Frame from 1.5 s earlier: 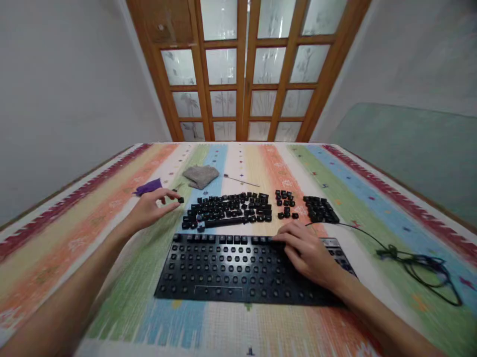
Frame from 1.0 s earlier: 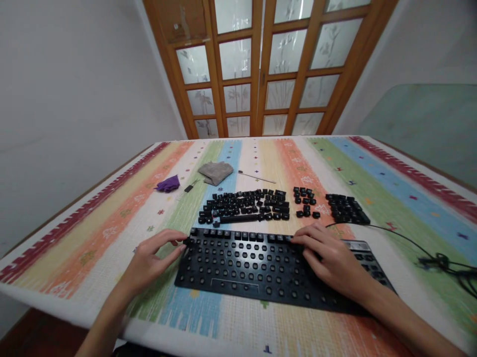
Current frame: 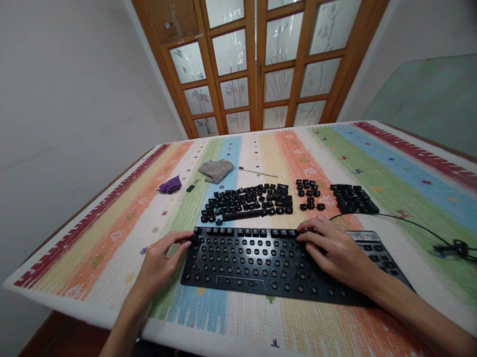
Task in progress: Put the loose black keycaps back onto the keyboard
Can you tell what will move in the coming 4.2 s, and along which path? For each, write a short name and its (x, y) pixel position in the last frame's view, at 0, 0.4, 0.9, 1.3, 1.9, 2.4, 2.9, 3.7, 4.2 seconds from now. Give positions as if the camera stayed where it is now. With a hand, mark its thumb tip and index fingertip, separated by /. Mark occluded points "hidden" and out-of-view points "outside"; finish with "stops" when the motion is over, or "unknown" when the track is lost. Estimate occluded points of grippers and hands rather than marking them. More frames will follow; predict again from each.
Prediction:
left hand: (190, 242)/(192, 236) (191, 243)/(193, 237) (196, 242)/(196, 241) (197, 239)/(196, 241) (199, 242)/(197, 243) (198, 242)/(198, 245) (204, 244)/(202, 230) (209, 195)/(211, 191) (217, 192)/(215, 194)

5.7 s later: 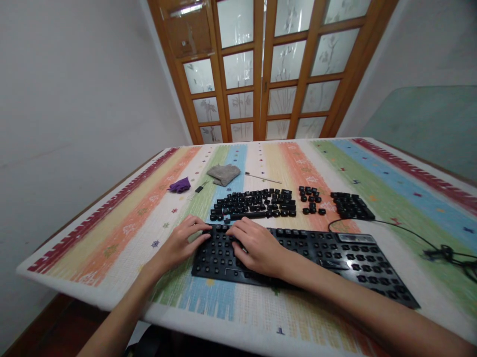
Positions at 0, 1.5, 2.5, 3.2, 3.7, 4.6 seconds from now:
black keycap: hidden (224, 202) (218, 212) (217, 232) stops
right hand: (234, 243)/(227, 241) (226, 202)/(222, 205) (218, 213)/(218, 216) (219, 237)/(217, 235) stops

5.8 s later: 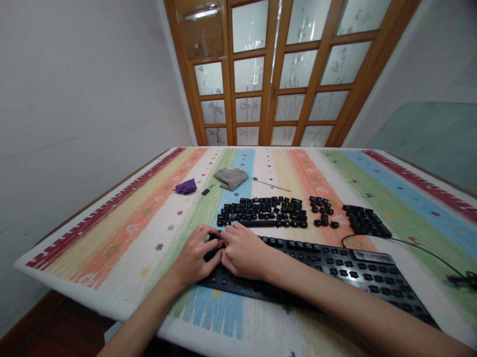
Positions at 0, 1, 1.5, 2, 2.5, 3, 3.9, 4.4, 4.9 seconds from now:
black keycap: (243, 200) (241, 195) (230, 230) (230, 242) (230, 243) (233, 242) hidden hidden hidden
black keycap: hidden hidden hidden hidden hidden (247, 201) (250, 202) (244, 196) (235, 236)
left hand: (221, 248)/(223, 251) (220, 246)/(225, 243) (220, 247)/(227, 244) (220, 247)/(227, 244) (225, 254)/(234, 244) (227, 256)/(234, 244) (223, 251)/(231, 245) stops
right hand: (218, 257)/(226, 256) (242, 198)/(240, 200) (232, 231)/(232, 227) (233, 245)/(231, 247) (234, 244)/(232, 247) (232, 246)/(235, 249) (250, 204)/(248, 206) (245, 195)/(243, 196) (240, 240)/(236, 238)

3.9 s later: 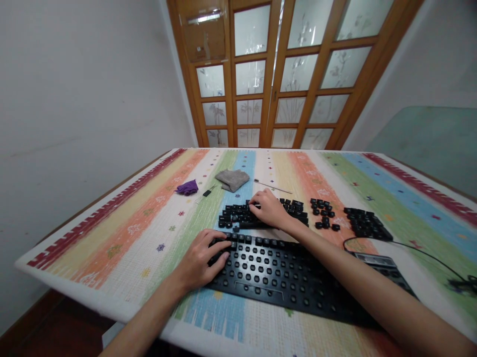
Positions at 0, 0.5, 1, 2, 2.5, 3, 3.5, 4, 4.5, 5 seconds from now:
black keycap: (251, 203) (246, 197) (237, 237) (242, 243) stops
left hand: (225, 252)/(233, 246) (224, 252)/(232, 245) (224, 249)/(233, 244) (234, 252)/(244, 246) (234, 251)/(243, 248) (235, 250)/(243, 246) stops
right hand: (251, 205)/(249, 208) (246, 197)/(244, 198) (241, 242)/(237, 239) (242, 247)/(244, 249) (240, 247)/(244, 250) (240, 246)/(243, 249) (243, 247)/(245, 248) stops

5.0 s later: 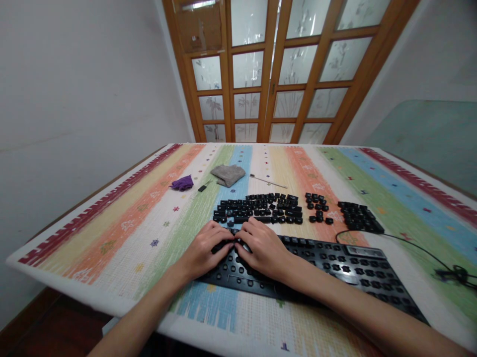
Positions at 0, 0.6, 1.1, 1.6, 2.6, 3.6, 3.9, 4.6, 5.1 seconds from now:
black keycap: hidden (249, 197) (249, 197) (248, 196) (239, 241) (242, 238) (242, 237) (243, 238) hidden
left hand: (231, 244)/(236, 240) (232, 245)/(235, 247) (231, 248)/(239, 244) (234, 253)/(241, 243) (233, 253)/(241, 242) (240, 246)/(244, 241) (240, 244)/(244, 240) (240, 244)/(243, 239) (239, 245)/(242, 249)
right hand: (237, 244)/(238, 244) (234, 249)/(238, 251) (239, 230)/(244, 236) (249, 195)/(247, 197) (241, 245)/(242, 245) (242, 239)/(245, 244) (242, 241)/(245, 241) (245, 243)/(245, 245) (242, 253)/(244, 254)

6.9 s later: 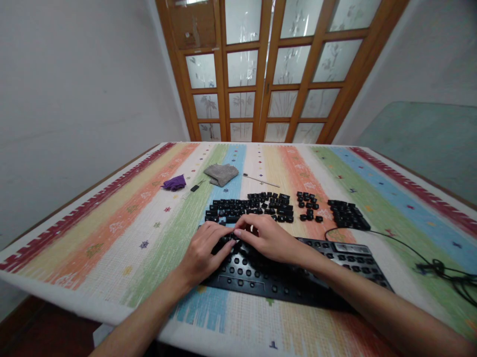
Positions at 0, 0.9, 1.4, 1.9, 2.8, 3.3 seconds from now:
left hand: (232, 241)/(235, 233) (234, 246)/(240, 241) (234, 246)/(241, 242) (234, 248)/(241, 247) (234, 252)/(240, 252) (236, 257)/(241, 247)
right hand: (236, 232)/(235, 235) (243, 245)/(241, 246) (243, 247)/(243, 247) (243, 250)/(245, 251) (251, 198)/(250, 202) (249, 193)/(247, 194)

